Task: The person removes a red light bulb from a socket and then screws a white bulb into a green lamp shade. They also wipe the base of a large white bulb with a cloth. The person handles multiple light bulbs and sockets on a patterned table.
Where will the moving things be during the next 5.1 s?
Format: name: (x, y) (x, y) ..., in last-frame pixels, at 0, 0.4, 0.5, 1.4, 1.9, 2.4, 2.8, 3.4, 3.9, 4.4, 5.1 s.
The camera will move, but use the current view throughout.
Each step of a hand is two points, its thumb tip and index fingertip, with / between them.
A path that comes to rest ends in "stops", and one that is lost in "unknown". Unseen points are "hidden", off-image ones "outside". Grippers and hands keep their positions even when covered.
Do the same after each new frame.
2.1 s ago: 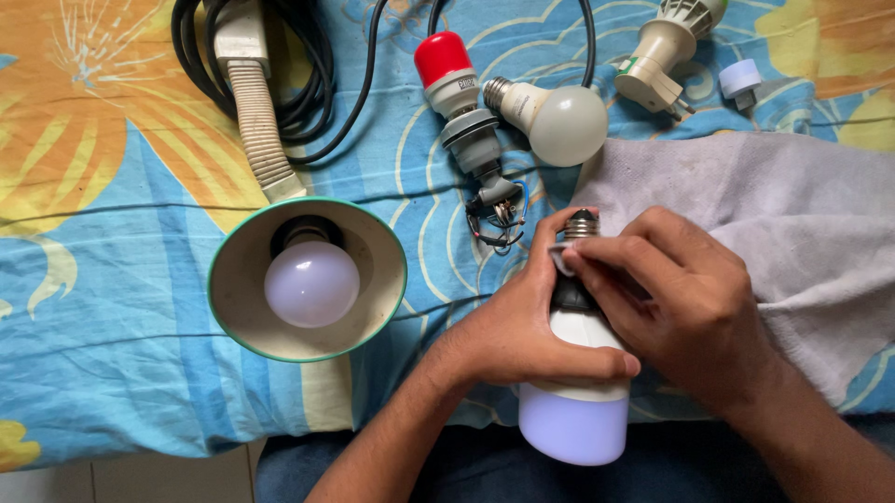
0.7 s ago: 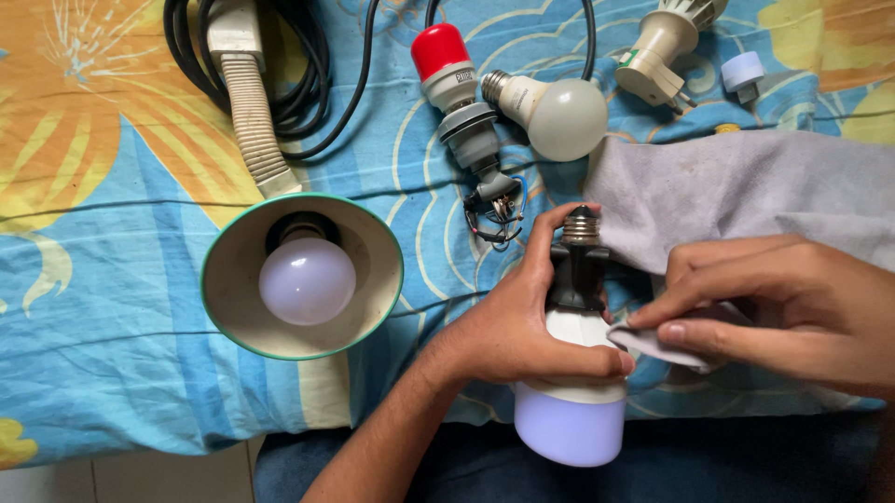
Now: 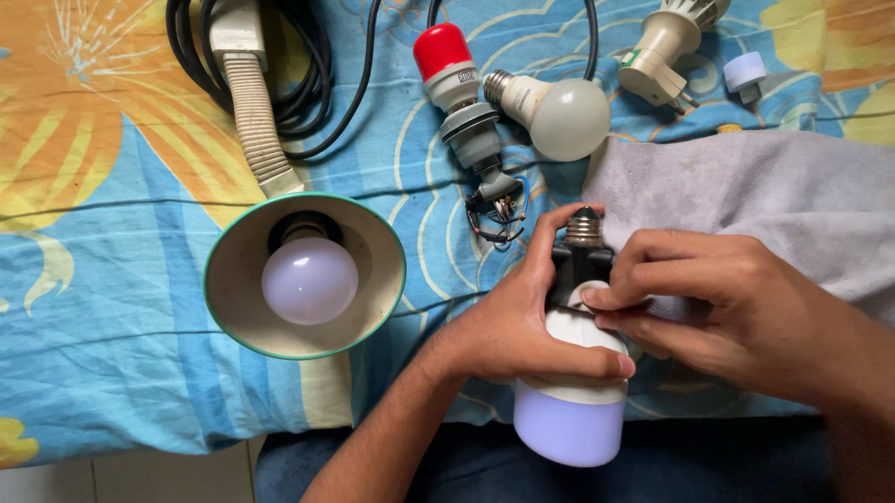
light grey cloth: (748, 215) (748, 215) (747, 215) (756, 198) (747, 219) (745, 221) (753, 211) stops
right hand: (617, 341)/(590, 306) (644, 347)/(610, 323) (628, 343)/(603, 316) (637, 312)/(652, 278) (582, 318)/(601, 293) (599, 329)/(627, 306) (616, 318)/(650, 277) (605, 323)/(625, 309) (627, 320)/(649, 298) (596, 313)/(604, 284) (632, 342)/(629, 318)

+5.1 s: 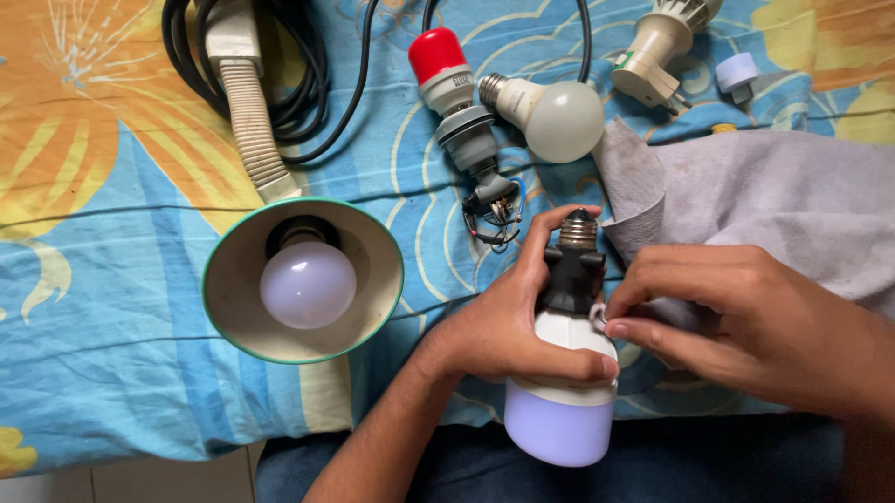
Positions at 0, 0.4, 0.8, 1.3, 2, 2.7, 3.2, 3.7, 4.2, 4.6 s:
large white bulb with black socket adapter: (566, 344) (566, 343) (563, 343) (579, 344) (586, 350) (586, 345) (586, 348) (584, 344) stops
light grey cloth: (750, 218) (751, 221) (747, 218) (771, 204) (749, 219) (762, 213) (754, 218) (760, 170) (759, 218) (760, 197)
left hand: (605, 373)/(592, 209) (603, 370)/(592, 210) (603, 369)/(588, 209) (599, 347)/(604, 194) (622, 395)/(597, 204) (628, 385)/(586, 203) (623, 394)/(594, 207) (620, 375)/(602, 188) (618, 367)/(581, 183) (620, 380)/(590, 185)
right hand: (629, 342)/(625, 319) (596, 304)/(588, 264) (615, 326)/(607, 306) (624, 278)/(613, 239) (619, 343)/(599, 311) (612, 289)/(598, 248) (639, 344)/(615, 325) (667, 275)/(654, 247) (614, 325)/(595, 299) (644, 311)/(624, 289)

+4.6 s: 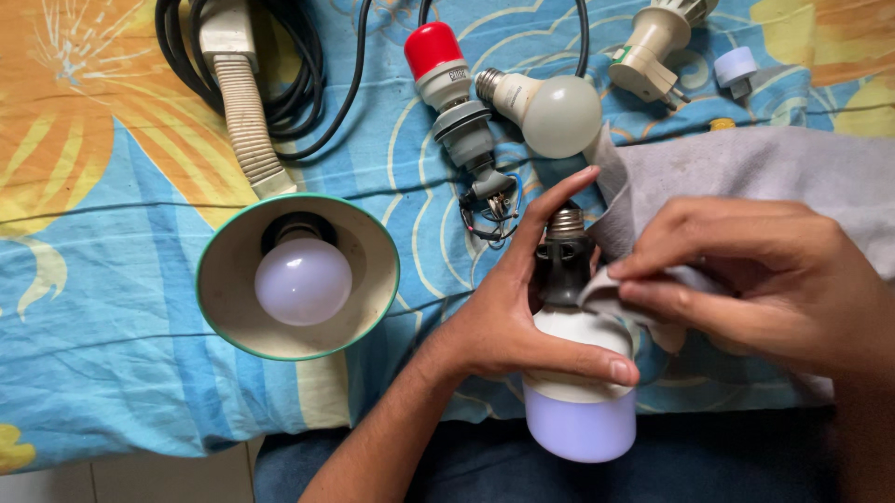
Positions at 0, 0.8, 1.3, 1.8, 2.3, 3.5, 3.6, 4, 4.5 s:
large white bulb with black socket adapter: (576, 340) (573, 351) (578, 347) (581, 350) (595, 352) (586, 353) stops
light grey cloth: (752, 193) (749, 202) (750, 212) (748, 210) (751, 205) (741, 212) (740, 210) (735, 210) (735, 215)
left hand: (616, 377)/(584, 183) (598, 337)/(578, 171) (612, 328)/(591, 192) (609, 332)/(586, 186) (608, 325)/(593, 190) (612, 347)/(602, 188) (611, 346)/(601, 189) (614, 340)/(601, 194) (616, 358)/(609, 200)
right hand: (639, 308)/(619, 287) (663, 323)/(640, 309) (605, 303)/(582, 258) (646, 328)/(628, 314) (620, 304)/(609, 272) (649, 341)/(628, 329) (662, 333)/(635, 325) (615, 322)/(584, 275) (653, 349)/(627, 342)

